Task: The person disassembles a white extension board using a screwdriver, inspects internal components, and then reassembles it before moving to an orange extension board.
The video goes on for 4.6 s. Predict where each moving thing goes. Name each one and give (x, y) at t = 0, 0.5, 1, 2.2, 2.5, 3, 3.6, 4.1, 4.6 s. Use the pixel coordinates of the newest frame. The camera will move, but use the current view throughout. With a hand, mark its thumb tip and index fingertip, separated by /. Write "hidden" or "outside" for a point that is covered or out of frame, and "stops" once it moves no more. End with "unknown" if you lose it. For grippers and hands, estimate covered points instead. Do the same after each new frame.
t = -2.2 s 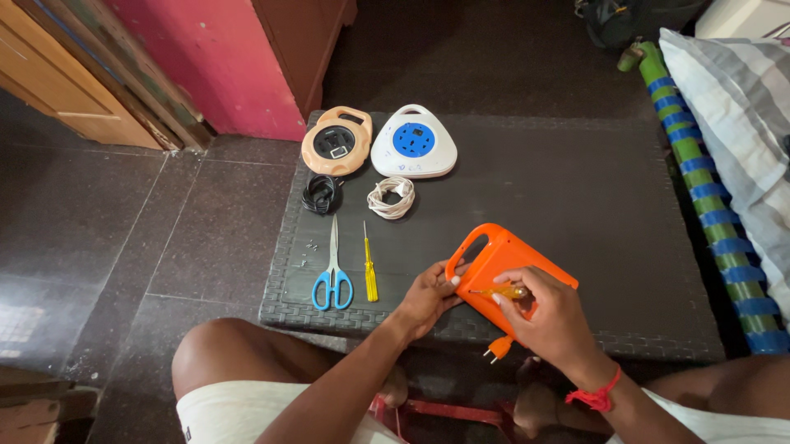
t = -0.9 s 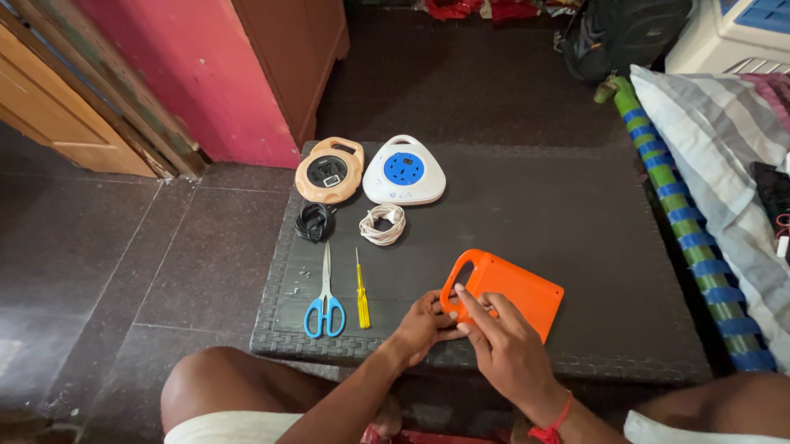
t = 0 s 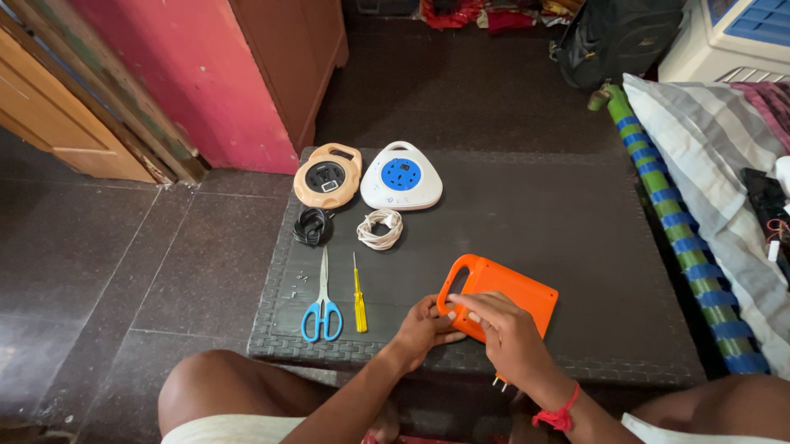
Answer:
right hand: (478, 315)/(455, 293) (477, 311)/(468, 296) (472, 317)/(462, 298) (462, 317)/(481, 308) (465, 314)/(483, 307) (477, 315)/(457, 296) (475, 304)/(469, 289) (489, 311)/(468, 298) (472, 315)/(475, 301)

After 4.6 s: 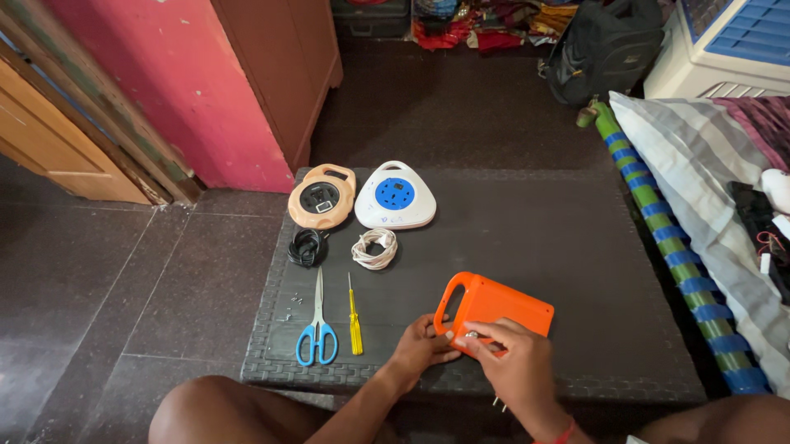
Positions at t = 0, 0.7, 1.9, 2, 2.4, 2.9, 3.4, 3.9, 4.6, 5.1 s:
right hand: (468, 337)/(471, 322) (469, 334)/(460, 318) (473, 330)/(471, 308) (471, 332)/(467, 311) (477, 334)/(470, 315) (486, 333)/(460, 318) (471, 330)/(464, 310) (481, 332)/(468, 321) (481, 326)/(483, 310) (470, 337)/(459, 319)

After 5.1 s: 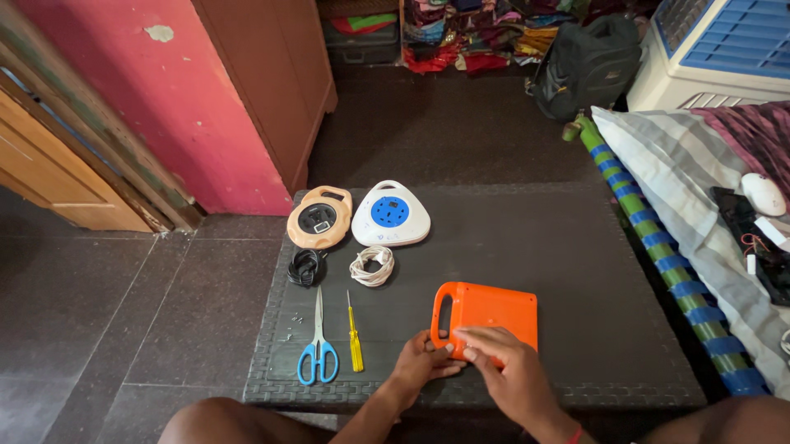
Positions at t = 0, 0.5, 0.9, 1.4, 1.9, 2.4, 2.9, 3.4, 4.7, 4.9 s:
left hand: (450, 344)/(450, 337) (452, 346)/(451, 338) (452, 346)/(451, 338) (450, 343)/(449, 344) (449, 342)/(449, 345) (453, 350)/(450, 345) (459, 359)/(455, 341) stops
right hand: (468, 350)/(457, 332) (472, 346)/(459, 328) (474, 336)/(466, 320) (466, 344)/(476, 331) (482, 338)/(464, 316) (468, 351)/(464, 331) (482, 343)/(470, 323) (476, 346)/(466, 325) stops

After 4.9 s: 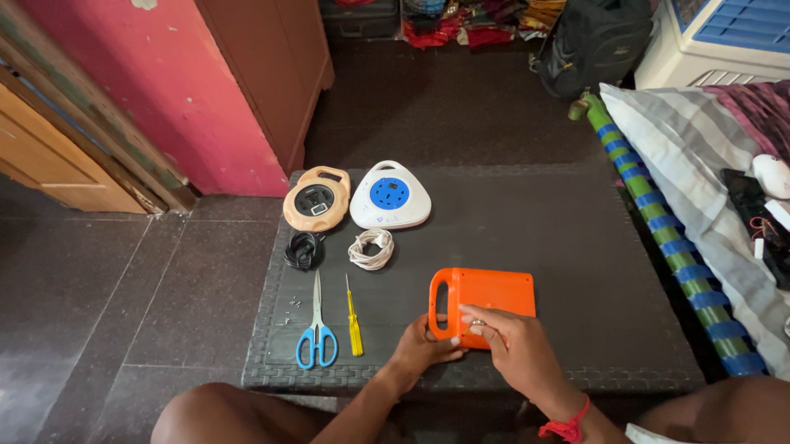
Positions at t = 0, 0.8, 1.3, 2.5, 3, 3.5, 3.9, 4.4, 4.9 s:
right hand: (481, 328)/(462, 307) (477, 320)/(472, 304) (470, 330)/(462, 313) (472, 321)/(466, 302) (474, 321)/(466, 309) (466, 326)/(457, 310) (472, 323)/(471, 306) (470, 324)/(455, 313) (468, 323)/(479, 315)

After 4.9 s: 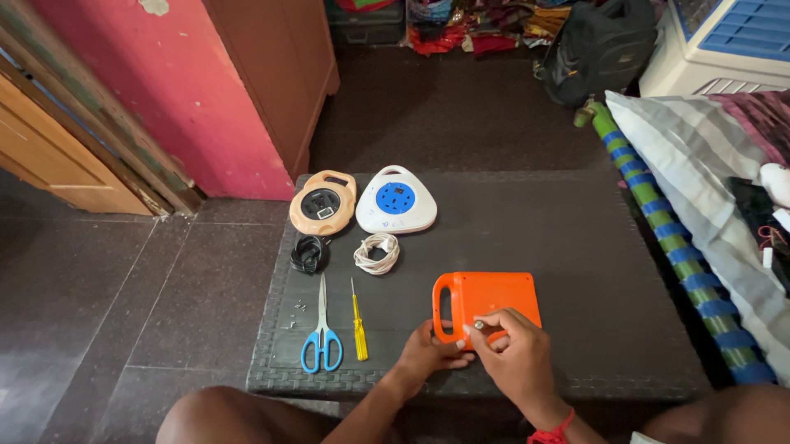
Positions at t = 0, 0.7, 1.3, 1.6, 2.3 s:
orange extension board: (490, 308) (485, 309) (487, 311) (482, 308) (489, 329)
amber tester screwdriver: (478, 327) (472, 329) (472, 334) (479, 329) (539, 323)
left hand: (461, 340)/(454, 329) (459, 342)/(451, 329) (458, 341)/(452, 330) (451, 329)/(449, 328) (448, 328)/(441, 322)
right hand: (472, 329)/(483, 321) (475, 328)/(470, 303) (477, 331)/(462, 323) (490, 324)/(471, 312) (557, 321)/(538, 291)

